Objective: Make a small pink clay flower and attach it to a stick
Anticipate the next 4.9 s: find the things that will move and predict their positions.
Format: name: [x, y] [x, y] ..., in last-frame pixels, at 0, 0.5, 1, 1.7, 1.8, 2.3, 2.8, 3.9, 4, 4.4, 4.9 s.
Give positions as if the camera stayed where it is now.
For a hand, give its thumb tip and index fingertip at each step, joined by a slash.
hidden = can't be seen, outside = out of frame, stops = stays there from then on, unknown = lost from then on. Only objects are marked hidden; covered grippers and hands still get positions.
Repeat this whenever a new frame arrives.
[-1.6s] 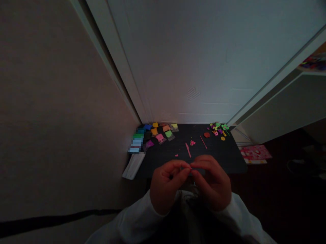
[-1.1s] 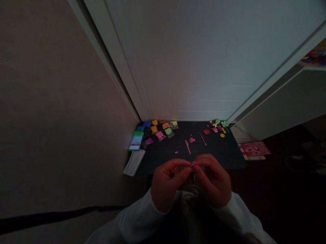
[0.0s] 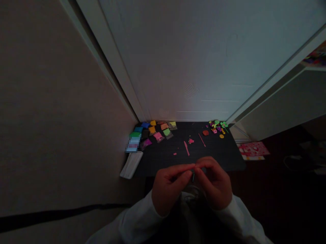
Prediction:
small pink clay piece: [195, 167] [194, 165] [192, 164] [189, 164] [190, 163] [186, 161] [185, 161] [181, 159] [181, 159] [183, 159] [185, 165]
left hand: [189, 174]/[194, 167] [189, 172]/[193, 164] [188, 170]/[192, 165] [186, 167]/[190, 165] [185, 166]/[189, 165] [183, 164]/[189, 162] [183, 164]/[187, 162] [178, 159]/[182, 164] [178, 158]/[180, 167] [179, 161]/[184, 161] [182, 167]/[188, 167]
right hand: [197, 172]/[197, 170] [196, 170]/[196, 167] [194, 169]/[190, 161] [191, 169]/[189, 162] [192, 170]/[189, 160] [190, 167]/[186, 159] [189, 166]/[185, 161] [187, 166]/[181, 158] [187, 166]/[181, 158] [190, 163]/[187, 156] [188, 167]/[184, 163]

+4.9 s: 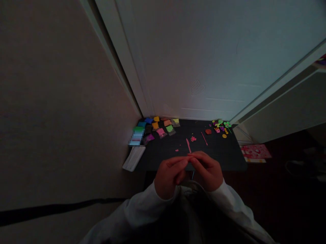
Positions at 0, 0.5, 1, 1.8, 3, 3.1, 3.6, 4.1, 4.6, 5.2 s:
small pink clay piece: [189, 159] [187, 159] [187, 158] [170, 151] [203, 149] [204, 148] [197, 148] [198, 151] [201, 157] [193, 167]
left hand: [186, 160]/[192, 161] [185, 161]/[192, 162] [182, 162]/[189, 159] [165, 156]/[172, 153] [201, 150]/[203, 150] [201, 148]/[204, 148] [191, 149]/[194, 145] [192, 156]/[197, 150] [197, 162]/[202, 159] [190, 171]/[193, 169]
right hand: [192, 161]/[188, 157] [190, 162]/[188, 158] [189, 160]/[188, 157] [172, 154]/[171, 151] [209, 157]/[207, 149] [209, 155]/[206, 146] [200, 152]/[198, 148] [200, 155]/[201, 153] [203, 159]/[204, 154] [194, 171]/[193, 166]

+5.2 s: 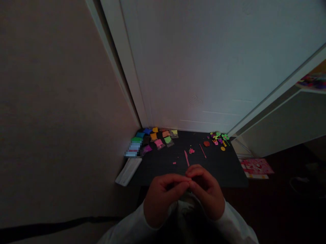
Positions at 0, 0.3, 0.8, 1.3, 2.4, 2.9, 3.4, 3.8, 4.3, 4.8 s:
small pink clay piece: [191, 180] [193, 183] [185, 175] [178, 174] [199, 193] [203, 193] [194, 184] [188, 179] [194, 172] [188, 165]
left hand: [187, 184]/[190, 182] [190, 184]/[193, 184] [181, 179]/[185, 178] [172, 178]/[178, 175] [197, 196]/[199, 195] [199, 195]/[202, 195] [190, 187]/[195, 187] [186, 181]/[190, 181] [191, 176]/[193, 175] [188, 169]/[191, 168]
right hand: [191, 184]/[190, 179] [193, 187]/[193, 181] [186, 178]/[185, 175] [179, 177]/[179, 173] [200, 196]/[199, 193] [204, 199]/[203, 191] [196, 188]/[195, 183] [190, 181]/[189, 178] [195, 174]/[193, 172] [191, 167]/[190, 166]

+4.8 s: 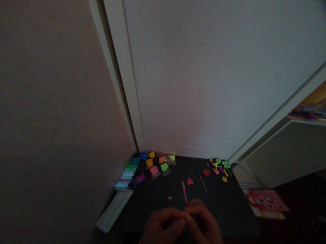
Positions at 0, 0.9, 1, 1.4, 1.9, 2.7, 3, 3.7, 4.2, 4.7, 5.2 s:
small pink clay piece: [185, 215] [195, 188] [194, 188] [191, 187] [192, 194] [190, 193] [189, 194] [187, 205] [194, 214] [192, 218] [189, 216]
left hand: [185, 221]/[189, 219] [194, 191]/[196, 192] [193, 191]/[195, 191] [190, 191]/[193, 190] [189, 196]/[191, 195] [187, 195]/[189, 193] [186, 197]/[188, 194] [186, 207]/[187, 206] [190, 217]/[191, 214] [188, 220]/[189, 219] [187, 220]/[186, 220]
right hand: [188, 218]/[187, 217] [197, 190]/[196, 188] [196, 190]/[195, 188] [192, 189]/[192, 189] [194, 198]/[193, 192] [193, 197]/[190, 195] [191, 200]/[189, 198] [189, 211]/[187, 210] [196, 217]/[195, 219] [197, 222]/[194, 221] [193, 221]/[191, 221]

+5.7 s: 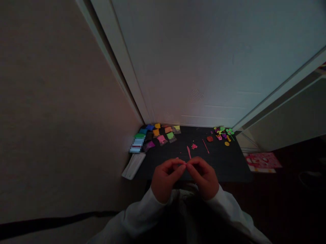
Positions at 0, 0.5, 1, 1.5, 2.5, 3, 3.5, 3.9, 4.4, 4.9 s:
left hand: [184, 167]/[184, 165] [183, 165]/[184, 166] [186, 167]/[186, 166] [185, 170]/[185, 168] [189, 171]/[189, 171] [187, 168]/[187, 167] [185, 168]/[186, 168] [183, 165]/[185, 165] stops
right hand: [189, 167]/[188, 168] [191, 169]/[189, 167] [190, 169]/[189, 168] [190, 170]/[189, 170] [192, 173]/[192, 173] [192, 171]/[191, 171] [191, 170]/[190, 170] [189, 168]/[189, 168] stops

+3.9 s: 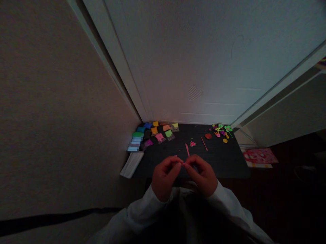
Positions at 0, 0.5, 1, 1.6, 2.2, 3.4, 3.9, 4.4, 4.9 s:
small pink clay piece: [184, 164] [183, 162] [184, 162] [181, 161] [181, 160] [181, 162] [180, 161] stops
left hand: [181, 165]/[182, 164] [179, 162]/[182, 163] [181, 163]/[182, 163] [179, 162]/[180, 162] [179, 164]/[179, 162] [179, 166]/[179, 162] [178, 164]/[178, 164] [177, 163]/[178, 161] [176, 161]/[177, 160]
right hand: [187, 167]/[186, 167] [185, 164]/[185, 165] [186, 164]/[186, 165] [182, 164]/[182, 163] [183, 162]/[183, 163] [182, 163]/[182, 164] [183, 163]/[182, 161] [182, 163]/[181, 164] [181, 163]/[180, 163]

